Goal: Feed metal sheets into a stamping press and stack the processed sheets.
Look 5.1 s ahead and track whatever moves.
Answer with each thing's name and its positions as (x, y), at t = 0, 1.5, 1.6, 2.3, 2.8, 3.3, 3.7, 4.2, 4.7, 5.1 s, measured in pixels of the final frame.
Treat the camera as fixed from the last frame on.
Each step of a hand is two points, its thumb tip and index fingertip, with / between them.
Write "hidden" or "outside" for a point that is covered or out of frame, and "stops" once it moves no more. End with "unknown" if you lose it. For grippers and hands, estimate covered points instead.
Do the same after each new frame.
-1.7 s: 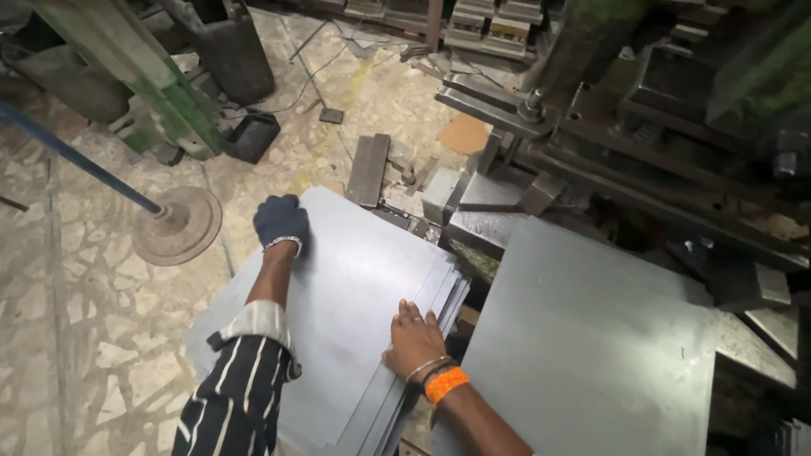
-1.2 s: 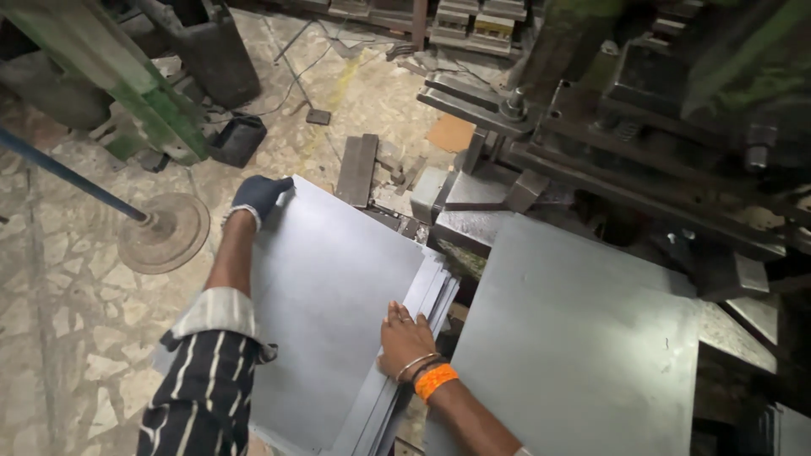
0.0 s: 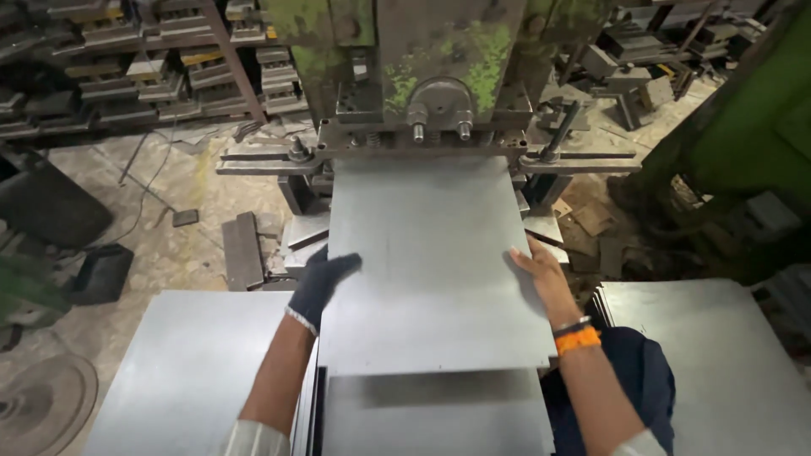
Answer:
grey metal sheet: (431, 260) (421, 235) (423, 235) (433, 372) stops
grey metal sheet: (196, 374) (196, 374) (196, 374) (196, 374) (151, 405) (190, 363) (360, 317) (428, 239) (424, 227) (427, 225)
left hand: (351, 265)/(346, 243) (355, 212)/(343, 210) (360, 209)/(347, 208) (275, 310)/(270, 290) (133, 335)/(58, 367) (102, 337)/(101, 335) (267, 343)/(276, 309) (356, 237)/(342, 229) (357, 210)/(342, 207) (354, 209)/(339, 208)
right hand: (505, 248)/(509, 233) (494, 209)/(498, 203) (492, 206)/(495, 195) (480, 312)/(495, 276) (261, 334)/(255, 315) (234, 353)/(258, 339) (462, 315)/(461, 293) (505, 220)/(505, 212) (497, 204)/(498, 200) (496, 200)/(500, 198)

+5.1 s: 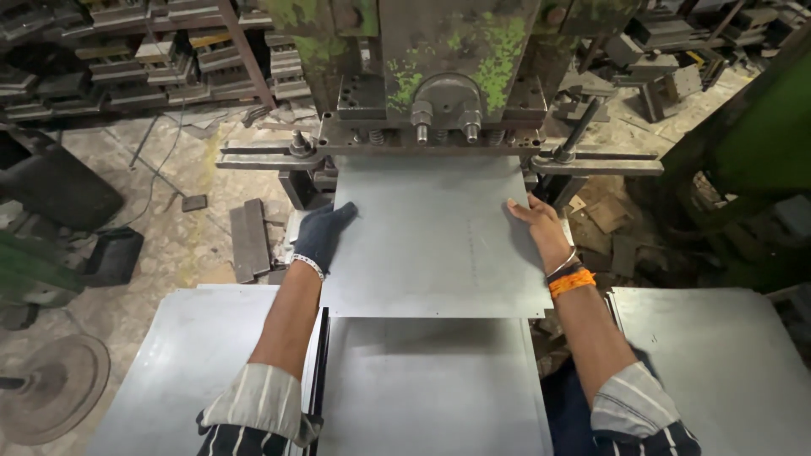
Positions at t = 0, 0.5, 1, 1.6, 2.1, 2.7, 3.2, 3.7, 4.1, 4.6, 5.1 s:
grey metal sheet: (433, 228) (435, 228) (434, 229) (427, 337) (439, 384) stops
grey metal sheet: (203, 367) (203, 367) (203, 367) (203, 367) (203, 367) (203, 360) (394, 284) (439, 233) stops
left hand: (358, 208)/(343, 205) (364, 202)/(342, 202) (365, 197)/(346, 196) (342, 330)/(331, 304) (199, 319)/(153, 309) (103, 308)/(102, 336) (289, 293)/(296, 280) (370, 209)/(358, 208) (375, 202)/(360, 206) stops
right hand: (509, 202)/(514, 198) (508, 204)/(513, 199) (509, 199)/(512, 189) (503, 330)/(517, 300) (289, 340)/(286, 318) (252, 351)/(280, 344) (498, 267)/(498, 253) (523, 196)/(524, 194) (523, 192)/(524, 191) (522, 194)/(520, 197) (518, 191)/(514, 189)

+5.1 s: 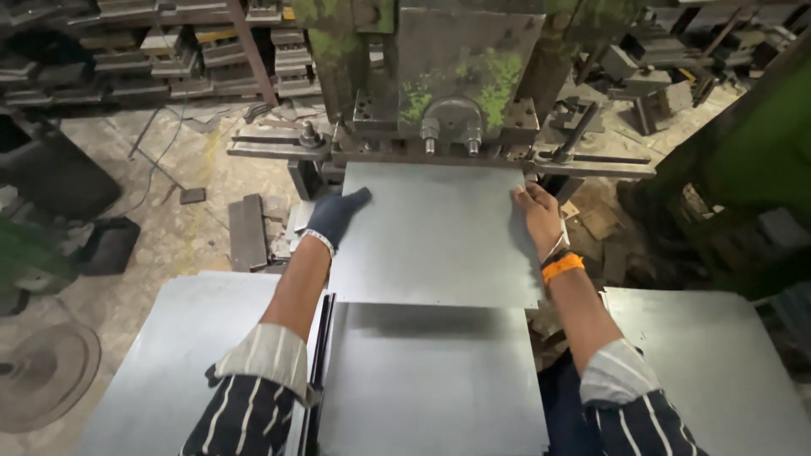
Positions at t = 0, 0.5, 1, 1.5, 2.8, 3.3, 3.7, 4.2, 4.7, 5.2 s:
grey metal sheet: (437, 228) (429, 319) (432, 373) (432, 373) (432, 373) (432, 373) (432, 373) (432, 373) (432, 373) hidden
grey metal sheet: (196, 361) (196, 361) (196, 361) (189, 374) (430, 240) (435, 220) (434, 223) (431, 221) (433, 226) (429, 332)
left hand: (377, 194)/(360, 200) (353, 306)/(339, 277) (230, 295)/(199, 280) (134, 332)/(91, 357) (363, 234)/(349, 221) (372, 193)/(356, 194) (379, 195)/(356, 201) (373, 196)/(354, 198) (379, 199)/(358, 201) (357, 315)/(342, 290)
right hand: (517, 189)/(514, 186) (518, 300)/(517, 290) (310, 320)/(298, 303) (250, 391)/(252, 351) (518, 227)/(519, 213) (502, 188)/(508, 184) (513, 194)/(518, 194) (505, 191)/(508, 193) (502, 191)/(509, 184) (504, 315)/(508, 299)

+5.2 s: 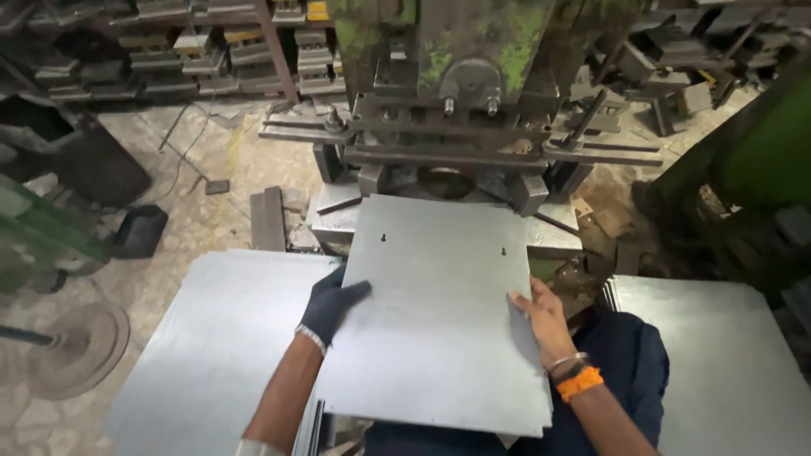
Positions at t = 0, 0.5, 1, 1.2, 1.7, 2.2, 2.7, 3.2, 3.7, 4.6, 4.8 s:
grey metal sheet: (440, 310) (436, 336) stops
grey metal sheet: (222, 348) (222, 348) (224, 351) (224, 350) (212, 301) (437, 272) (445, 206) (443, 197) (441, 197) (437, 201) (438, 210)
left hand: (374, 286)/(360, 266) (276, 257)/(267, 246) (182, 300)/(132, 319) (171, 313)/(143, 342) (125, 288)/(122, 278) (365, 285)/(356, 267) (390, 185)/(372, 186) (391, 171)/(373, 174) (384, 169)/(373, 170) (391, 167)/(370, 175) (394, 183)/(368, 181)
right hand: (512, 292)/(516, 278) (367, 278)/(359, 255) (276, 326)/(280, 298) (270, 344)/(279, 313) (275, 273)/(304, 231) (519, 242)/(525, 227) (523, 183)/(525, 176) (511, 164)/(516, 166) (515, 167)/(518, 168) (509, 160)/(508, 158) (512, 183)/(509, 176)

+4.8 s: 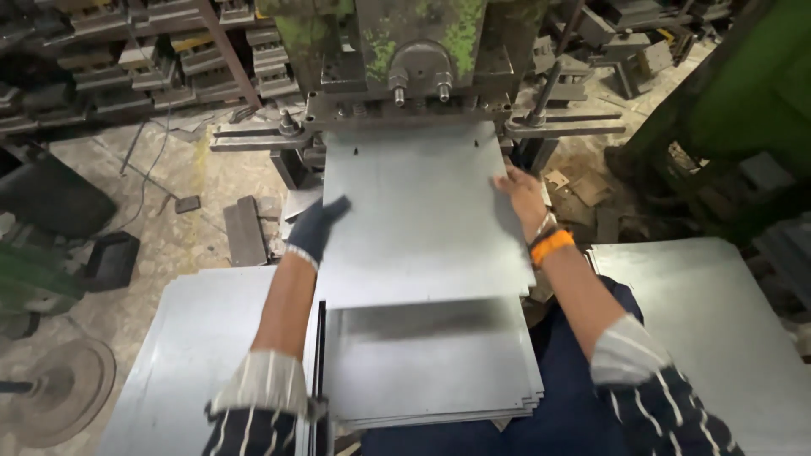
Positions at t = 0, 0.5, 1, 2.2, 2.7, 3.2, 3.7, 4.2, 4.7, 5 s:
grey metal sheet: (421, 213) (423, 311) (425, 340) stops
grey metal sheet: (203, 355) (203, 355) (203, 355) (190, 371) (337, 330) (424, 245) (417, 199) (417, 196) stops
left hand: (367, 194)/(342, 191) (346, 315)/(328, 294) (269, 283)/(263, 270) (84, 333)/(69, 361) (218, 313)/(223, 299) (345, 238)/(337, 222) (348, 169)/(338, 166) (354, 165)/(343, 168) (355, 157)/(345, 161) (359, 160)/(346, 163)
right hand: (495, 180)/(491, 173) (495, 289)/(498, 272) (340, 290)/(332, 274) (253, 353)/(253, 323) (419, 312)/(431, 286) (503, 217)/(503, 199) (492, 159)/(496, 154) (490, 157)/(493, 152) (487, 156)/(489, 155) (484, 154)/(486, 154)

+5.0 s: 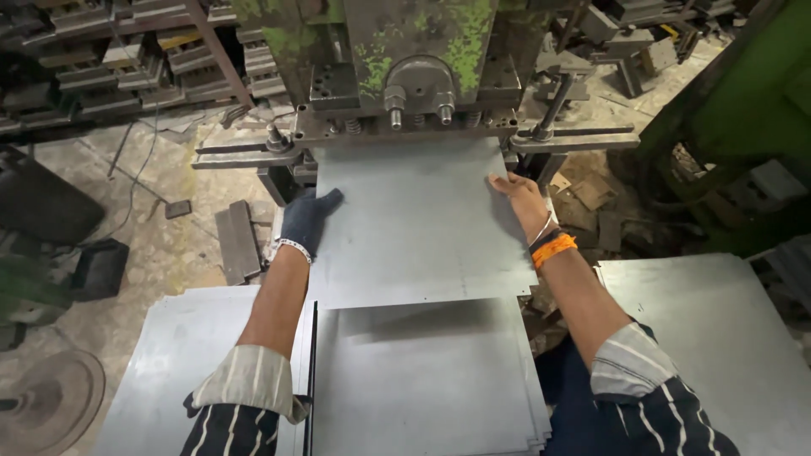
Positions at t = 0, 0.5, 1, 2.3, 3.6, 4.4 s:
grey metal sheet: (418, 218) (414, 223) (414, 248) (419, 398) stops
grey metal sheet: (190, 367) (190, 367) (190, 367) (195, 409) (418, 258) (411, 216)
left hand: (349, 190)/(335, 190) (346, 194)/(332, 195) (343, 227)/(324, 210) (123, 361)/(86, 385) (337, 266)/(324, 243) (339, 188)/(327, 191)
right hand: (489, 181)/(491, 178) (488, 181)/(490, 180) (497, 216)/(500, 196) (227, 409)/(235, 368) (494, 237)/(500, 215) (492, 174)/(494, 168)

